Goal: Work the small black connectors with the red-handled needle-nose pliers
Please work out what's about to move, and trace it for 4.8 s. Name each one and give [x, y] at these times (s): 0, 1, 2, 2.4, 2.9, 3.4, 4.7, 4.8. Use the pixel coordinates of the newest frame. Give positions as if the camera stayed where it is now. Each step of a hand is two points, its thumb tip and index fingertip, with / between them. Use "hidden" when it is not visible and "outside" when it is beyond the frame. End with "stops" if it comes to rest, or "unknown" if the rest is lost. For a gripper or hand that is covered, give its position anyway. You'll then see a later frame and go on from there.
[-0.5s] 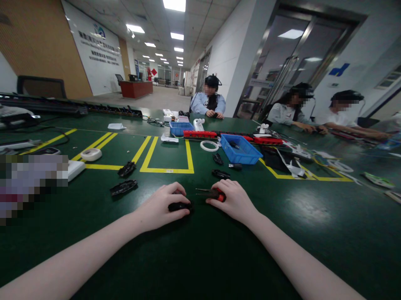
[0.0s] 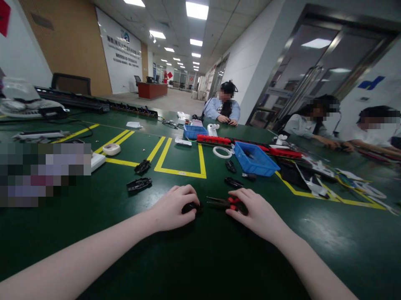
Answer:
red-handled needle-nose pliers: [231, 204] [231, 208] [234, 215] [231, 211] [231, 213] [229, 212] [227, 215] [227, 216]
left hand: [196, 211]/[200, 208] [197, 204]/[198, 204] [199, 207]/[199, 203] [197, 204]/[199, 201] [195, 206]/[199, 200] [196, 208]/[201, 201] [198, 211]/[203, 206] [198, 211]/[203, 206]
right hand: [228, 210]/[228, 196] [237, 217]/[233, 202] [239, 220]/[239, 217] [239, 220]/[238, 201] [240, 224]/[239, 204] [236, 223]/[235, 201] [236, 226]/[233, 203] [235, 227]/[232, 204]

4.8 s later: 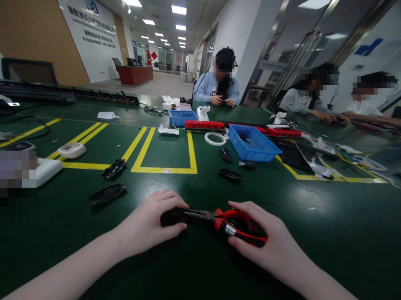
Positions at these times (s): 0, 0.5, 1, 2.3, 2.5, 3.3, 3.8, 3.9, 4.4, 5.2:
right hand: [232, 235]/[226, 203] [228, 245]/[225, 218] [230, 241]/[226, 213] [231, 241]/[228, 208] [231, 240]/[228, 207] [233, 241]/[230, 205] [233, 242]/[229, 205] stops

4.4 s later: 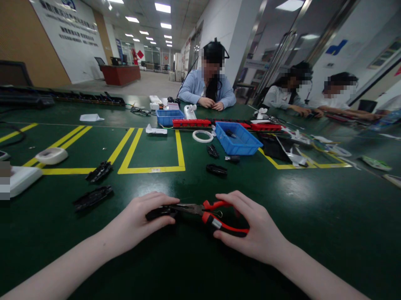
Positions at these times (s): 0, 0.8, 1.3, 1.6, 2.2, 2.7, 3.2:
left hand: [172, 215]/[181, 201] [170, 216]/[182, 202] [170, 218]/[182, 203] [169, 218]/[182, 203] [172, 216]/[182, 204] [174, 226]/[180, 208] [174, 225]/[181, 206]
right hand: [217, 229]/[214, 196] [217, 231]/[213, 199] [215, 229]/[212, 203] [215, 234]/[210, 209] [217, 232]/[212, 205] [217, 234]/[210, 206] [220, 233]/[213, 202]

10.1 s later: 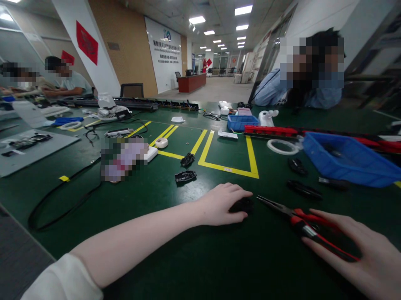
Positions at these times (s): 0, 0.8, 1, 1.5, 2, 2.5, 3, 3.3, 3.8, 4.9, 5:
red-handled needle-nose pliers: hidden [332, 233] [338, 237] [295, 227] stops
small black connector: [241, 206] [236, 203] [235, 200] [235, 200] [235, 200] hidden hidden hidden hidden hidden hidden
smartphone in a tan case: [126, 160] [126, 160] [126, 160] [129, 158] [129, 185] [190, 240] [194, 249] [192, 251] [191, 244] [196, 238] [198, 237]
left hand: [248, 216]/[255, 195] [244, 216]/[250, 189] [216, 192]/[219, 164] [130, 172]/[112, 149] [133, 208]/[105, 166] [180, 296]/[162, 198] [171, 284]/[189, 240] [171, 291]/[189, 243] [164, 288]/[189, 241] [191, 255]/[200, 229] [193, 257]/[200, 231]

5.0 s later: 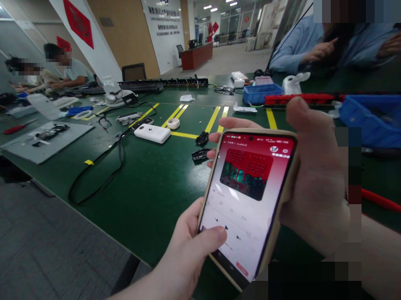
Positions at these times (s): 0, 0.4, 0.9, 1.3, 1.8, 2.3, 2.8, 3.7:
smartphone in a tan case: hidden hidden [246, 206] [246, 205] [246, 204] [245, 206] [238, 197] [229, 197]
left hand: [229, 226]/[230, 203] [211, 211]/[223, 196] [224, 221]/[223, 200] [233, 228]/[222, 200] [232, 229]/[221, 203] [217, 215]/[220, 202] [201, 230]/[209, 193] [201, 227]/[208, 192]
right hand: [282, 92]/[226, 121] [278, 97]/[224, 122] [275, 98]/[222, 123] [271, 107]/[223, 127] [268, 112]/[220, 128] [263, 115]/[218, 130] [262, 111]/[221, 125] [264, 102]/[218, 126]

